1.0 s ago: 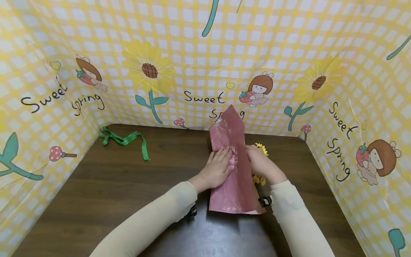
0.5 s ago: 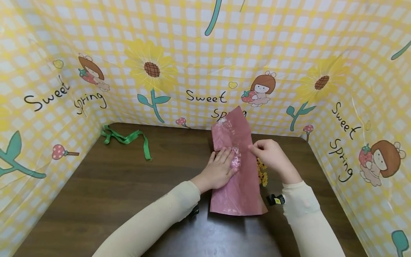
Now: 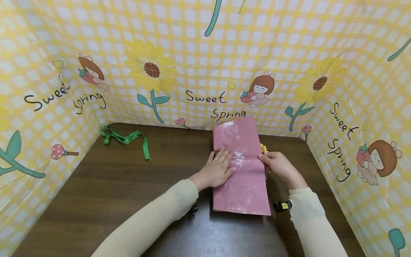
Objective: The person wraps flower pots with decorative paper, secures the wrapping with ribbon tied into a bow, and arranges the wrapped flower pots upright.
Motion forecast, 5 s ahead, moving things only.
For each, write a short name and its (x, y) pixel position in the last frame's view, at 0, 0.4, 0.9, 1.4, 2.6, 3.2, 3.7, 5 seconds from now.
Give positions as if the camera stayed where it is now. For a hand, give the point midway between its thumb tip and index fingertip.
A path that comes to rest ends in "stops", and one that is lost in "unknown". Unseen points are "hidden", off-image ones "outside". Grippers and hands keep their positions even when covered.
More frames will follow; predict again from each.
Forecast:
pink wrapping paper: (240, 167) (240, 167) (238, 168) (238, 167) (230, 160) (229, 160) (229, 159) (216, 164)
pot of yellow sunflowers: (265, 151) (265, 151) (266, 153) (266, 154) (224, 135) (220, 138) (226, 137) (207, 140)
left hand: (227, 159) (226, 158) (226, 157) (226, 157) (219, 166) (216, 170) (184, 164) (162, 179)
right hand: (252, 160) (252, 162) (236, 151) (228, 160) (221, 161) (219, 162) (220, 162) (206, 168)

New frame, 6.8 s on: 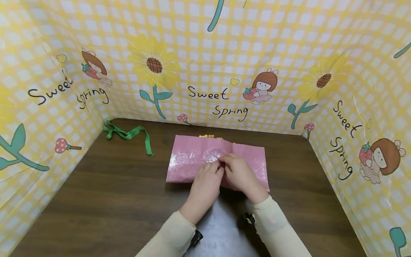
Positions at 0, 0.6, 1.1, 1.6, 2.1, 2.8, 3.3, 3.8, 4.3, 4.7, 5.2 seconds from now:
left hand: (212, 172) (213, 171) (213, 173) (213, 175) (215, 179) (214, 179) (212, 174) (167, 164) (172, 172) (173, 176) (174, 175)
right hand: (214, 161) (260, 167) (260, 182) (264, 165) (208, 150) (211, 159) (209, 163) (207, 164) (204, 163) stops

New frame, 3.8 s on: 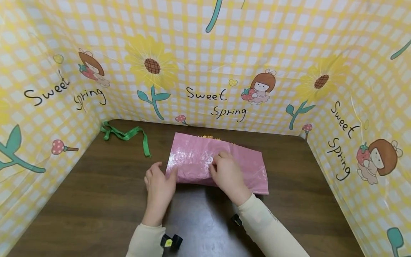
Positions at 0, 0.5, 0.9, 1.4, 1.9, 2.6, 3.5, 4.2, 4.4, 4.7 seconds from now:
left hand: (165, 165) (170, 173) (171, 177) (172, 176) (174, 172) (171, 176) (169, 164) (169, 168) stops
right hand: (206, 165) (203, 164) (202, 163) (202, 164) (201, 164) (198, 167) (204, 163) (204, 157) stops

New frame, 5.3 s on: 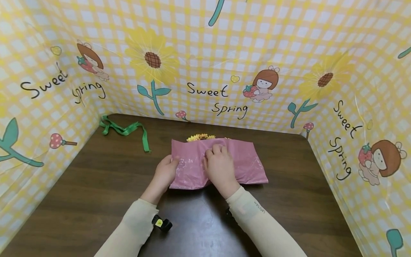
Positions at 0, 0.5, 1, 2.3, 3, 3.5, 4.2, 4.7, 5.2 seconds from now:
pot of yellow sunflowers: (202, 137) (202, 137) (202, 137) (202, 137) (202, 137) (198, 139) (188, 143) stops
left hand: (173, 158) (180, 155) (183, 154) (168, 168) (174, 160) (181, 157) (182, 159) (190, 159) (195, 159)
right hand: (200, 155) (201, 154) (202, 160) (204, 163) (204, 162) (203, 163) (194, 167) (195, 166) (199, 164)

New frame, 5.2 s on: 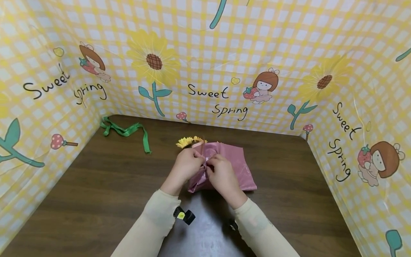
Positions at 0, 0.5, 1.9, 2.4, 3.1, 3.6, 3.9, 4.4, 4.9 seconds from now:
left hand: (196, 160) (197, 160) (199, 165) (200, 167) (195, 166) (197, 167) (199, 167) stops
right hand: (200, 165) (204, 159) (200, 164) (198, 177) (207, 189) (186, 194) (186, 194) (190, 188) (204, 174)

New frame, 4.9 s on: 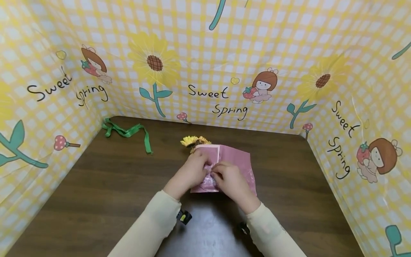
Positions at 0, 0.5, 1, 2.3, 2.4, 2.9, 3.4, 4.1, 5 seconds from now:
right hand: (205, 173) (206, 171) (229, 163) (240, 172) (240, 172) (241, 170) (241, 169) (240, 166) (241, 171)

